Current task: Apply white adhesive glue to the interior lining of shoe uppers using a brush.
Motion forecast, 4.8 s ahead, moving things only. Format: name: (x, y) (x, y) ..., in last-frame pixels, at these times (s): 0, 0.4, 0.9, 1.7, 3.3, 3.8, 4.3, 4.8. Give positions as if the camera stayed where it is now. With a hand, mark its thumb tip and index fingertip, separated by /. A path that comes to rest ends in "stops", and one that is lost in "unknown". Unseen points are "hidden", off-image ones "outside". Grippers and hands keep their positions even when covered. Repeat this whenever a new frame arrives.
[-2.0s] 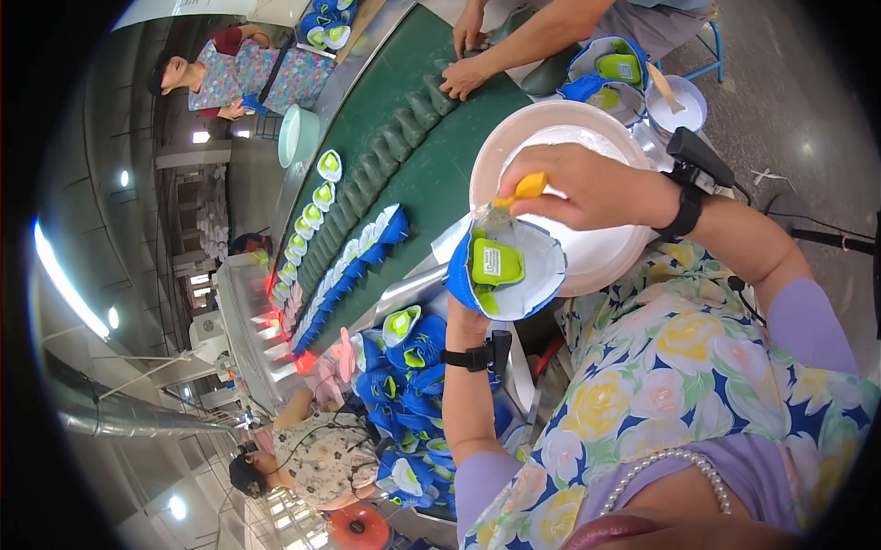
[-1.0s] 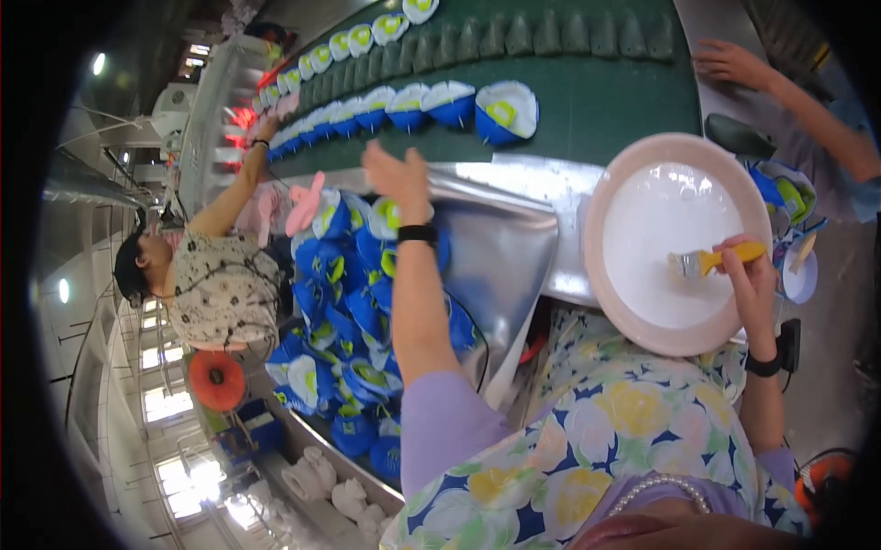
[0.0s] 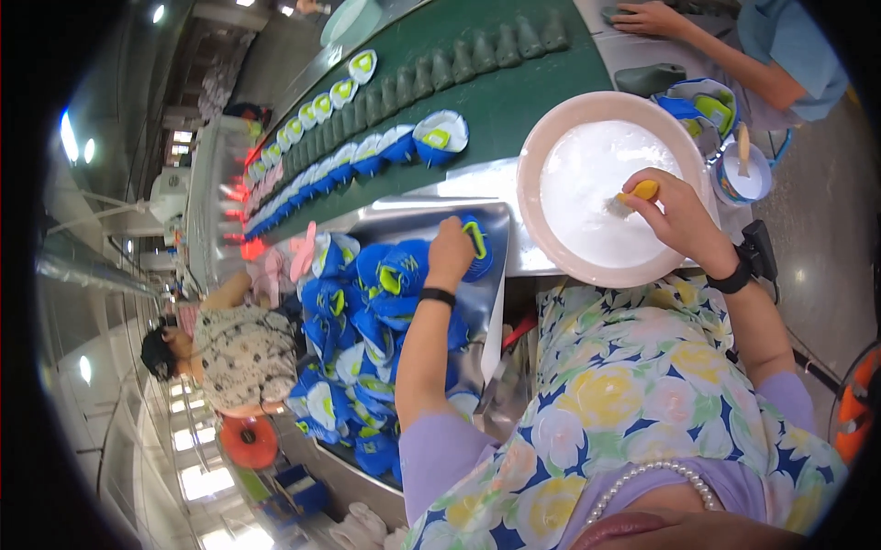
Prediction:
yellow-handled glue brush: (632, 198) (622, 137) (631, 159) (615, 200) (639, 171) (631, 191) (625, 193) (642, 193)
blue shoe upper: (471, 247) (510, 214) (513, 177) (540, 225) (481, 125) (448, 125) (447, 114) (447, 114)
blue shoe upper: hidden hidden hidden hidden hidden (419, 281) (432, 277) (494, 228)
left hand: (460, 238)/(455, 222) (482, 207)/(483, 183) (499, 200)/(475, 170) (538, 208)/(566, 217) (434, 150)/(435, 149) (456, 145)/(447, 148) (412, 290)/(409, 266) (497, 257)/(498, 236)
right hand: (635, 199)/(637, 192) (628, 144)/(626, 133) (627, 150)/(642, 151) (609, 220)/(606, 199) (640, 167)/(642, 163) (637, 177)/(636, 173) (629, 188)/(632, 184) (641, 199)/(643, 189)

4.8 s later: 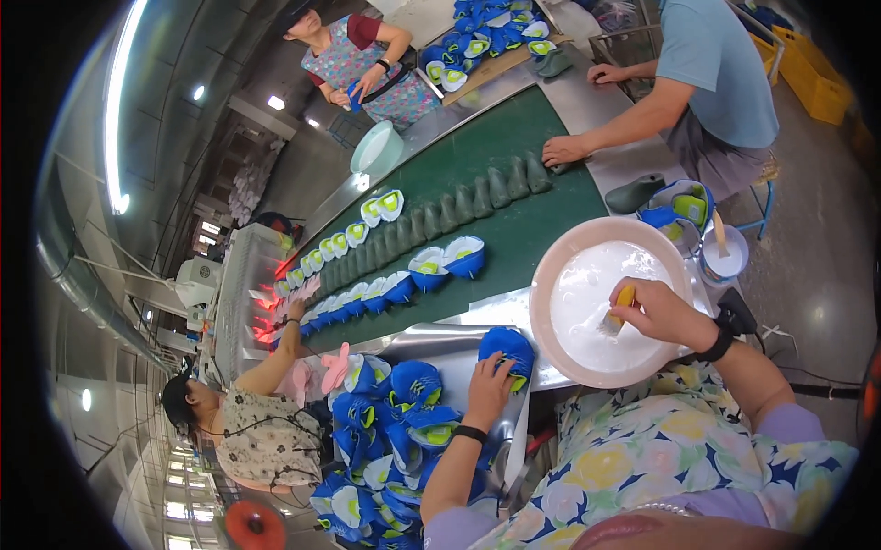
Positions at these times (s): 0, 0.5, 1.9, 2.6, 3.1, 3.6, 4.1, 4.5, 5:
yellow-handled glue brush: (618, 311) (639, 270) (618, 291) (635, 259) (641, 292) (617, 313) (651, 282) (649, 258) (646, 259)
blue shoe upper: (505, 355) (490, 324) (602, 332) (567, 284) (486, 246) (495, 239) stops
blue shoe upper: hidden hidden hidden hidden (421, 390) (427, 386) (481, 368) (510, 320) (591, 286)
left hand: (509, 380)/(509, 361) (468, 346)/(460, 324) (544, 327)/(572, 320) (504, 294)/(514, 281) (492, 273)/(472, 261) (444, 405)/(447, 390) (467, 364)/(464, 355) (480, 342)/(483, 325) (526, 310)/(528, 289)
right hand: (617, 316)/(620, 306) (636, 273)/(640, 266) (615, 311)/(618, 298) (630, 271)/(640, 262) (645, 278)/(647, 275) (619, 316)/(619, 309) (647, 295)/(651, 285) (651, 261)/(651, 250) (638, 260)/(654, 256)

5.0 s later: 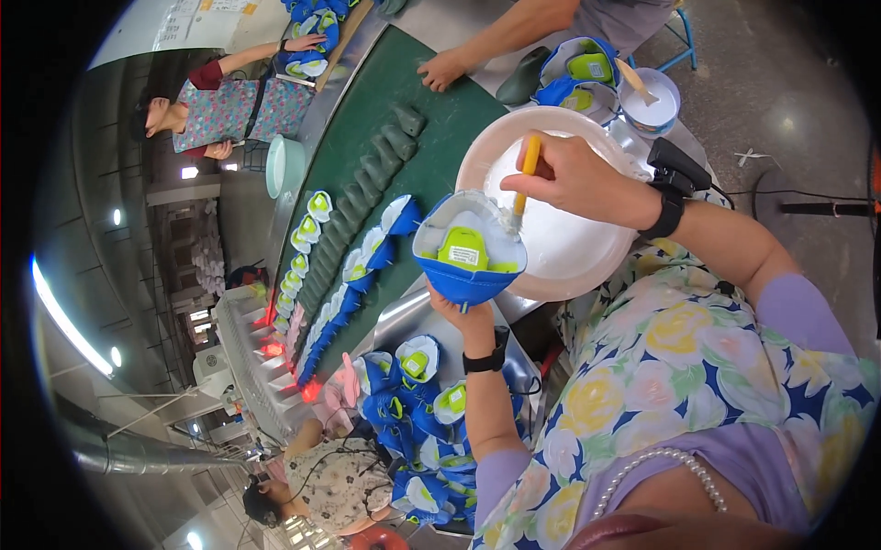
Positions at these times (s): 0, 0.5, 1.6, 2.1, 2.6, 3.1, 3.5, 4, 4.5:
yellow-handled glue brush: (523, 184) (536, 186) (531, 183) (566, 165) (588, 151) (539, 235) (588, 198) (558, 214) (577, 189)
blue shoe upper: (469, 247) (483, 256) (504, 247) (406, 194) (411, 203) stops
blue shoe upper: hidden hidden hidden hidden hidden hidden hidden (487, 293) (436, 312)
left hand: (443, 278)/(436, 257) (446, 270)/(452, 253) (458, 250)/(465, 225) (428, 213)/(423, 206) (392, 261)/(384, 255) (443, 311)/(436, 312) (450, 311)/(432, 307) (494, 303)/(485, 297) (471, 300)/(460, 287)
right hand: (511, 192)/(533, 174) (536, 187)/(538, 175) (529, 203)/(531, 181) (559, 158)/(568, 151) (570, 156)/(575, 156) (542, 258)/(548, 239) (574, 217)/(582, 199) (560, 240)/(563, 218) (570, 204)/(577, 185)

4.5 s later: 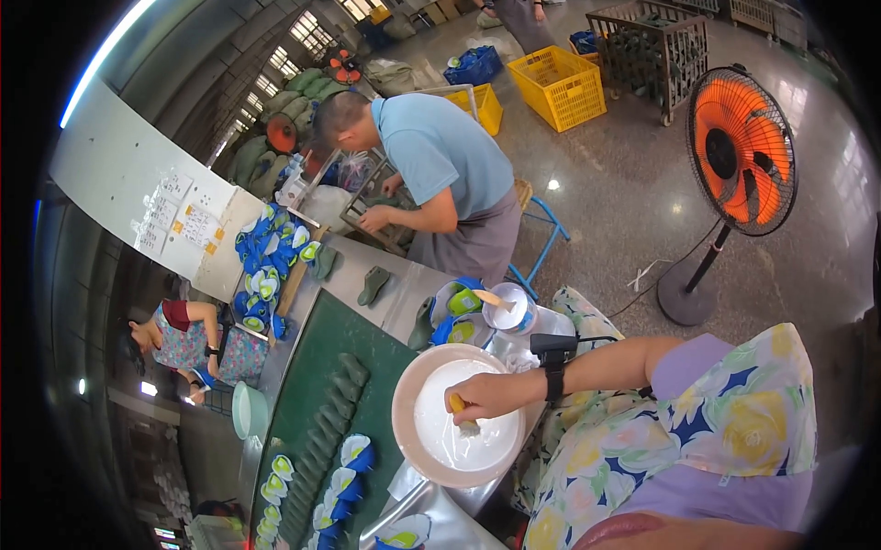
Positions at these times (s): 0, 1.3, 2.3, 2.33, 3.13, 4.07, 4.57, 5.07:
yellow-handled glue brush: (461, 412) (443, 408) (450, 407) (448, 403) (431, 407) (465, 399) (467, 416) (474, 409)
blue shoe upper: (405, 533) (404, 459) (446, 477) (443, 478) (416, 468) (364, 450) stops
left hand: (432, 519)/(420, 511) (401, 476)/(382, 468) (411, 480)/(425, 463) (408, 479)/(421, 463) (412, 473)/(386, 464) (362, 508)/(353, 507) (348, 420)/(338, 408) (349, 397)/(340, 382)
right hand: (458, 424)/(461, 410) (429, 402)/(446, 400) (443, 416)/(443, 405) (442, 412)/(442, 401) (423, 417)/(431, 401) (455, 396)/(468, 395) (455, 421)/(465, 413) (464, 414)/(470, 406)

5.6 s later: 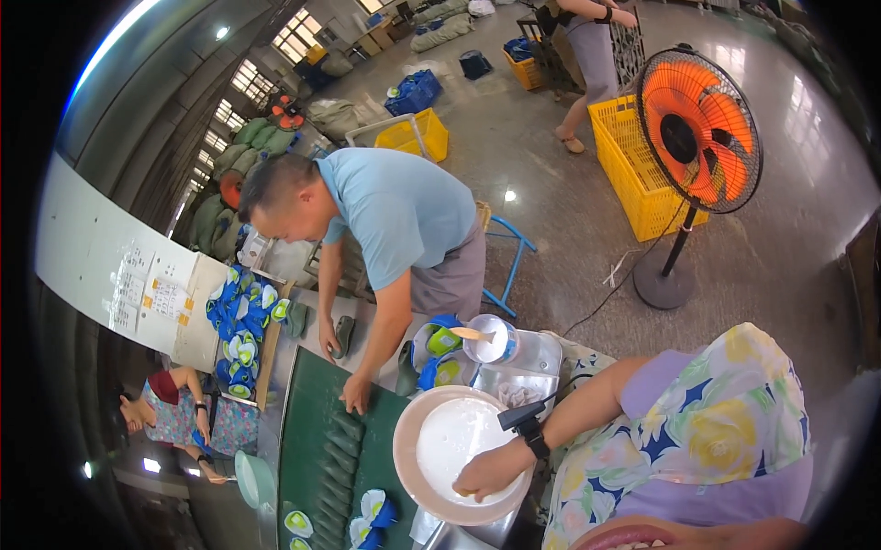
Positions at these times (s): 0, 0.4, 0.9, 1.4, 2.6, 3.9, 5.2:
yellow-handled glue brush: (461, 488) (455, 461) (455, 458) (444, 433) (431, 460) (407, 457) (459, 434)
blue shoe upper: hidden hidden hidden (445, 521) (443, 515) (447, 508) (366, 505)
left hand: (352, 446)/(343, 430) (374, 413)/(369, 394) (417, 362)/(415, 342) (426, 529)/(420, 515) (425, 520)/(439, 504) (415, 515)/(414, 499) outside
right hand: (476, 501)/(468, 490) (467, 479)/(462, 464) (459, 475)/(455, 459) (447, 439)/(442, 436) (435, 459)/(426, 451) (420, 469)/(409, 458) (455, 433)/(452, 427)

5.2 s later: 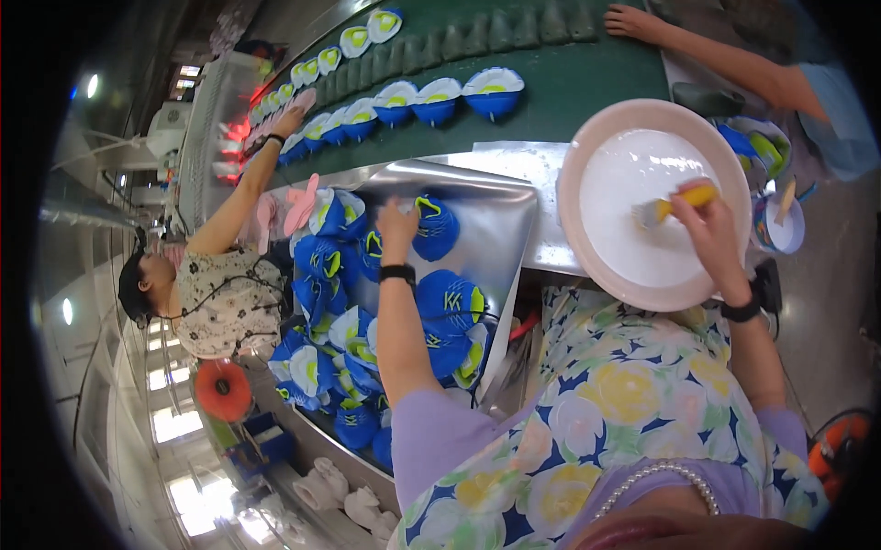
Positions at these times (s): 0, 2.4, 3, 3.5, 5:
yellow-handled glue brush: (674, 205) (716, 213) (730, 203) (756, 144) (653, 234)
blue shoe upper: (432, 227) (617, 241) (668, 240) (515, 92) (544, 81)
left hand: (410, 206)/(395, 198) (543, 193)/(572, 186) (586, 187)/(590, 158) (492, 109)/(489, 103) (457, 260)/(461, 246)
right hand: (676, 201)/(679, 193) (709, 224)/(711, 210) (725, 224)/(729, 207) (767, 138)/(766, 133) (648, 249)/(650, 236)

